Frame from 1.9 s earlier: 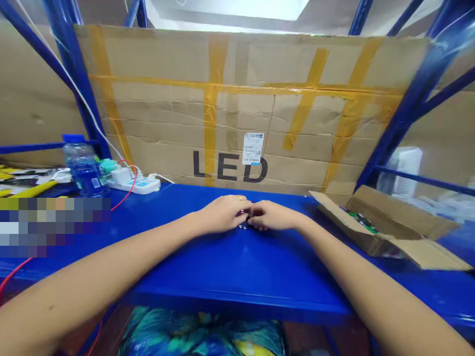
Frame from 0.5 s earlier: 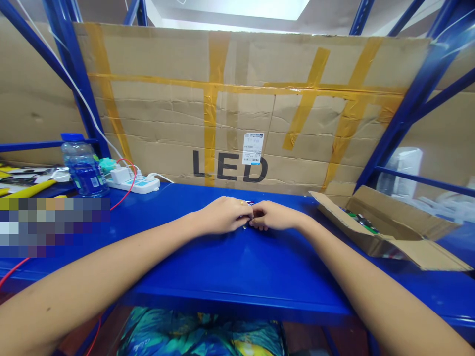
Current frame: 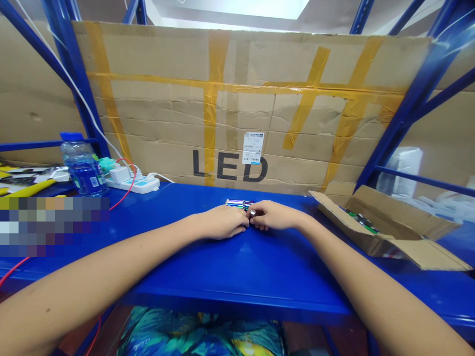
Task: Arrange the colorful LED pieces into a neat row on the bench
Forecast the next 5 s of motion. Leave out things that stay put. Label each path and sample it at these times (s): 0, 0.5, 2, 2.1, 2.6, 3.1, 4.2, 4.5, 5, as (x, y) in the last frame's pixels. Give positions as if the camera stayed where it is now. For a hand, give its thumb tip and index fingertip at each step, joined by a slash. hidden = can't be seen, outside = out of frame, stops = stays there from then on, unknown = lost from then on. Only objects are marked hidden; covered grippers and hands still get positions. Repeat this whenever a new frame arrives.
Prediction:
red LED flashlight tube: (253, 214) (251, 212) (218, 181) (219, 181) (221, 187) (237, 201) (241, 200) stops
small silver flashlight insert: hidden hidden hidden hidden (227, 205) (248, 193) (245, 198) hidden hidden
left hand: (242, 228)/(243, 233) (249, 212)/(248, 213) (219, 170)/(227, 170) (220, 171)/(228, 171) (228, 176)/(233, 176) (243, 200)/(245, 199) (241, 196)/(242, 205) (240, 203)/(243, 204) (239, 201)/(241, 203)
right hand: (255, 222)/(253, 225) (252, 223)/(250, 223) (218, 222)/(210, 219) (218, 222)/(211, 223) (234, 217)/(225, 223) (250, 192)/(250, 190) (246, 198)/(250, 207) (245, 202)/(253, 212) (246, 202)/(255, 213)

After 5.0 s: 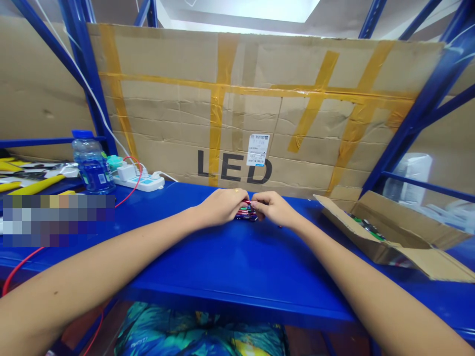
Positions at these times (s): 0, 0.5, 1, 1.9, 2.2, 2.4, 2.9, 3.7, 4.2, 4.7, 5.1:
small red flashlight end cap: (282, 223) (282, 223) (282, 223) (282, 223) (282, 223) (280, 220) (272, 215) (253, 205) (253, 200) (254, 198) (255, 196)
right hand: (250, 203)/(258, 215) (248, 203)/(257, 214) (249, 204)/(256, 213) (250, 205)/(256, 214) (254, 203)/(263, 211) (279, 215)/(287, 219) (273, 226)/(278, 225) (251, 203)/(256, 207) (253, 201)/(257, 201) (254, 199)/(257, 203) (252, 200)/(253, 206)

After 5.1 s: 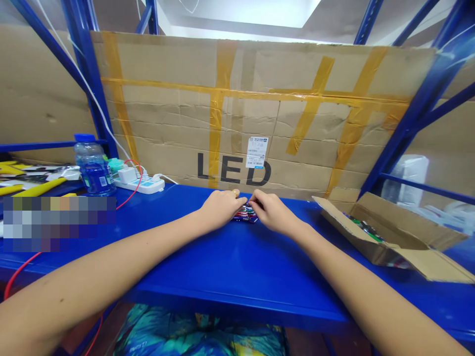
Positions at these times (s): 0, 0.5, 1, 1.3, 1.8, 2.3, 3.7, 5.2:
red LED flashlight tube: (245, 203) (246, 196) (246, 188) (247, 195) (250, 195) (250, 200) stops
left hand: (244, 205)/(241, 202) (242, 199)/(244, 195) (237, 190)/(242, 187) (243, 195)/(248, 195) (243, 193)/(251, 192) (231, 168)/(239, 183) (229, 167)/(240, 185) (231, 169)/(243, 188)
right hand: (251, 202)/(253, 207) (260, 193)/(255, 199) (263, 191)/(256, 194) (251, 197)/(250, 202) (255, 200)/(249, 200) (256, 204)/(246, 205) stops

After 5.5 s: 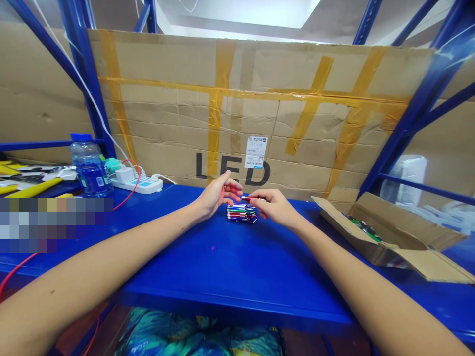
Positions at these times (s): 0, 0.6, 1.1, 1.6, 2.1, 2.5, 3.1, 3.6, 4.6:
red LED flashlight tube: (249, 198) (250, 198) (249, 198) (247, 202) (243, 194) (237, 199) stops
left hand: (230, 169)/(242, 189) (229, 168)/(242, 189) (231, 167)/(243, 190) (246, 202)/(245, 201) (234, 194)/(238, 194) (227, 197)/(233, 198) (229, 199)/(234, 200) (230, 196)/(235, 200) (222, 200)/(222, 200)
right hand: (250, 200)/(245, 205) (249, 200)/(246, 206) (249, 200)/(247, 207) (246, 207)/(242, 205) (258, 196)/(249, 197) (257, 200)/(247, 198) (256, 202)/(250, 203) (260, 208)/(247, 202) (265, 207)/(256, 203)

